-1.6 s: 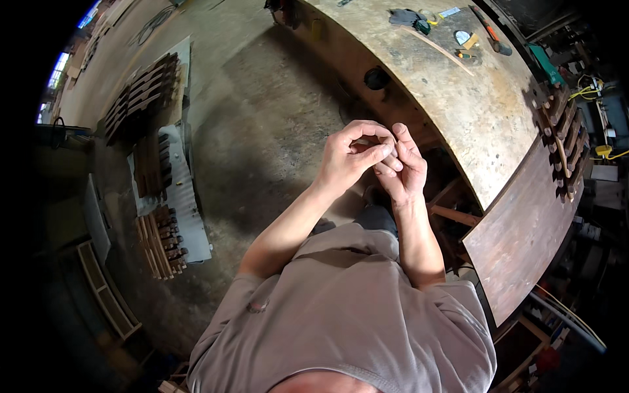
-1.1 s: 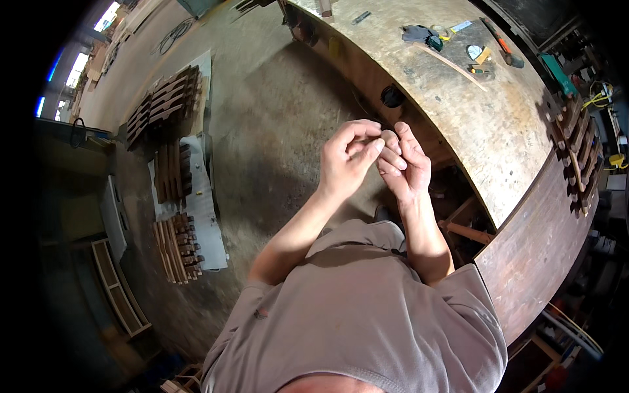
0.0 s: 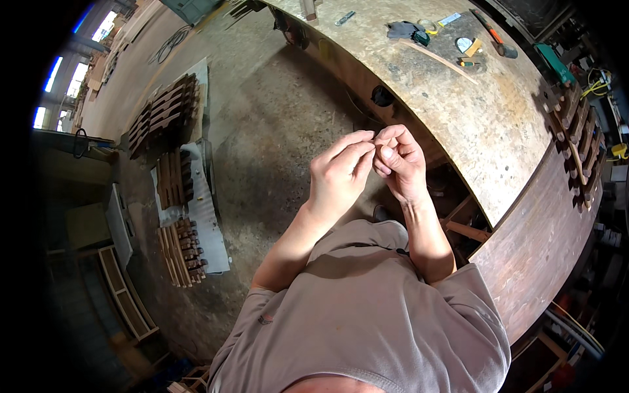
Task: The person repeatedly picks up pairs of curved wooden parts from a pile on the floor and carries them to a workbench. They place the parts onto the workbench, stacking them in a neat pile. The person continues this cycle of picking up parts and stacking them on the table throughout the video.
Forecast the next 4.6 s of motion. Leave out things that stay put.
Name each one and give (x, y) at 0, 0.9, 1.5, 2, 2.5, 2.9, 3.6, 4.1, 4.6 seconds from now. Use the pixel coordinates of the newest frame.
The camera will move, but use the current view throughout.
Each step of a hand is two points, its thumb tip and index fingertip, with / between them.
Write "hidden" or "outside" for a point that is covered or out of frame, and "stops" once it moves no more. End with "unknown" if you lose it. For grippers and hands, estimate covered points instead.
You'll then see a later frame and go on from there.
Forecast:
left hand: (369, 150)/(370, 144) (381, 176)/(383, 171) (320, 181)/(315, 172) (248, 230)/(253, 231) (255, 253)/(259, 255) (224, 227)/(224, 226) (173, 212)/(172, 211) (176, 201)/(170, 204) (180, 198)/(179, 203)
right hand: (385, 147)/(383, 137) (395, 146)/(395, 138) (359, 153)/(356, 141) (374, 193)/(380, 192) (314, 147)/(316, 145) (242, 123)/(241, 120) (187, 174)/(192, 174) (189, 191)/(195, 190) (186, 190)/(190, 190)

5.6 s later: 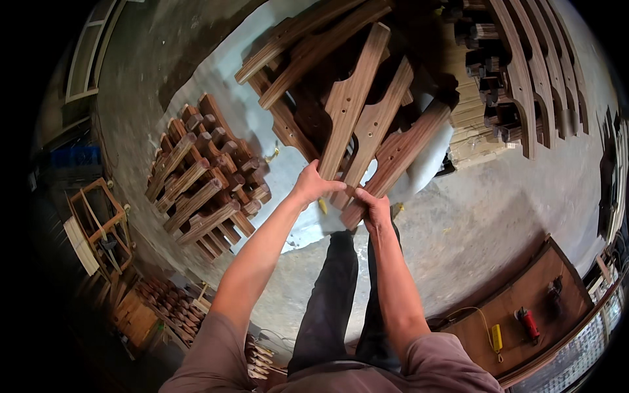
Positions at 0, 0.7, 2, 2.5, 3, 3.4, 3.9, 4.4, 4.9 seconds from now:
curved wooden part: (397, 159) (414, 165) outside outside outside outside outside outside outside
curved wooden part: (375, 126) (393, 132) outside outside outside outside outside outside outside
curved wooden part: (349, 103) (359, 108) outside outside outside outside outside outside outside
left hand: (340, 185)/(331, 165) (355, 200)/(351, 176) outside outside outside outside outside outside outside
right hand: (360, 189)/(363, 181) (369, 203)/(371, 189) outside outside outside outside outside outside outside

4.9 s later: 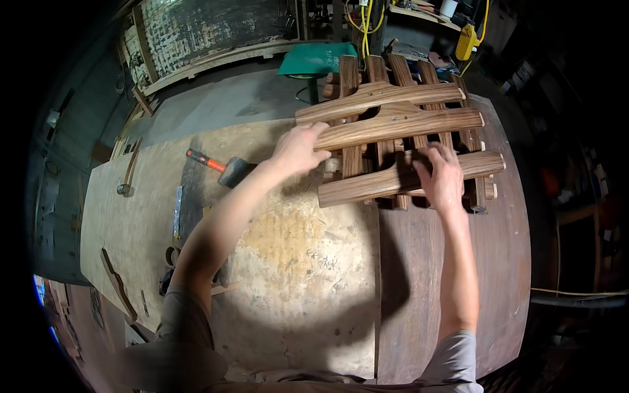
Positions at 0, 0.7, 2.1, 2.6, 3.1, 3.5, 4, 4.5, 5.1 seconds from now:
curved wooden part: (398, 126) (385, 92) hidden hidden hidden hidden hidden hidden hidden
left hand: (330, 159)/(327, 131) (293, 180)/(289, 166) (250, 382)/(247, 377) outside outside outside outside outside outside
right hand: (417, 165)/(423, 150) (408, 104)/(403, 83) (295, 332)/(288, 323) (220, 376)/(213, 377) (183, 374)/(182, 375) (176, 383)/(178, 384) (175, 392)/(177, 391) outside outside

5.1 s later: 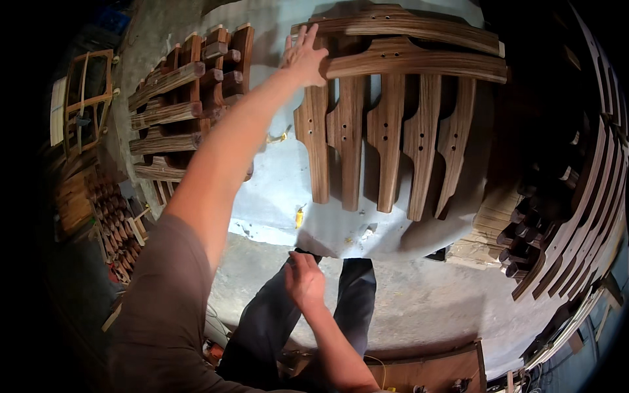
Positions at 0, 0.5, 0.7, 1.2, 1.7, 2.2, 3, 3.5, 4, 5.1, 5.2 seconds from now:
curved wooden part: (413, 61) (410, 77) (395, 110) (376, 140) (356, 132) (315, 362) outside outside outside outside outside
curved wooden part: (398, 26) (389, 39) (360, 74) (338, 108) (315, 114) (255, 339) outside outside outside outside outside
curved wooden part: (313, 123) (313, 123) (313, 123) (313, 123) (290, 105) (239, 273) outside outside outside outside outside
curved wooden part: (349, 126) (349, 126) (349, 126) (344, 114) (339, 99) (306, 328) outside outside outside outside outside
left hand: (320, 81)/(324, 52) (324, 114)/(322, 93) (330, 167)/(321, 149) (323, 175)/(308, 164) (312, 179)/(319, 171) (266, 341)/(278, 329) outside outside outside outside outside
right hand: (289, 265)/(292, 253) (298, 258)/(303, 247) (316, 254)/(324, 243) (333, 176)/(367, 166) (323, 175)/(341, 156) (286, 350)/(299, 326) outside outside outside outside outside

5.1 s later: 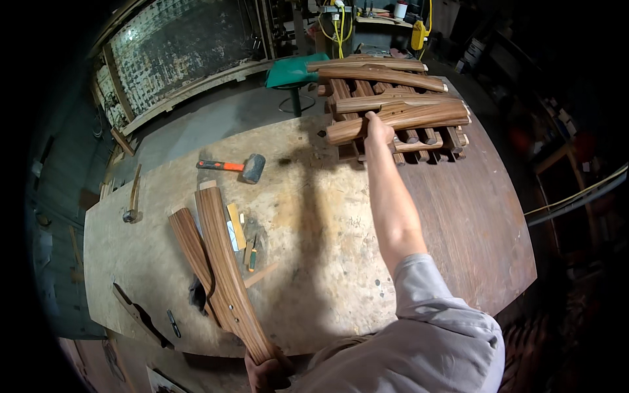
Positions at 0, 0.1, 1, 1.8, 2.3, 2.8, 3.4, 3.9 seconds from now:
curved wooden part: (401, 117) (397, 118) (427, 132) (412, 146) (402, 131) (401, 125) stops
curved wooden part: (228, 280) (229, 276) (234, 273) (228, 273) (243, 256) (318, 164) (409, 109) (398, 100)
curved wooden part: (199, 263) (199, 261) (206, 253) (202, 256) (213, 235) (284, 139) (388, 101) (426, 93)
left hand: (275, 365)/(272, 345) (274, 359)/(273, 340) (270, 349)/(273, 332) (267, 353)/(266, 334) (273, 342)/(268, 320) (334, 241)/(317, 217) (418, 145)/(413, 150) (418, 143)/(400, 130)
right hand: (366, 116)/(378, 128) (372, 118)/(380, 126) (422, 152)/(426, 148) (389, 136)/(404, 154) (375, 132)/(382, 144) (338, 257)/(345, 216) (398, 173)/(413, 150) (437, 139)/(444, 123)

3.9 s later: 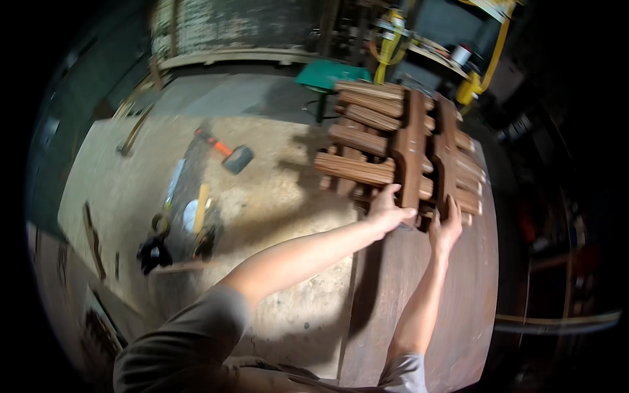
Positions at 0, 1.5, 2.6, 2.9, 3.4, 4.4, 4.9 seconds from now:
curved wooden part: hidden outside outside outside outside hidden (104, 386)
curved wooden part: hidden outside outside outside outside (107, 388) outside
curved wooden part: hidden (133, 389) (133, 389) (135, 389) (125, 392) (108, 389) outside
left hand: (411, 208)/(399, 185) outside outside (150, 391)/outside outside unknown
right hand: (436, 211)/(451, 196) (155, 360)/(154, 356) (141, 387)/(137, 384) (146, 387)/(141, 383) (135, 392)/(133, 389) outside outside

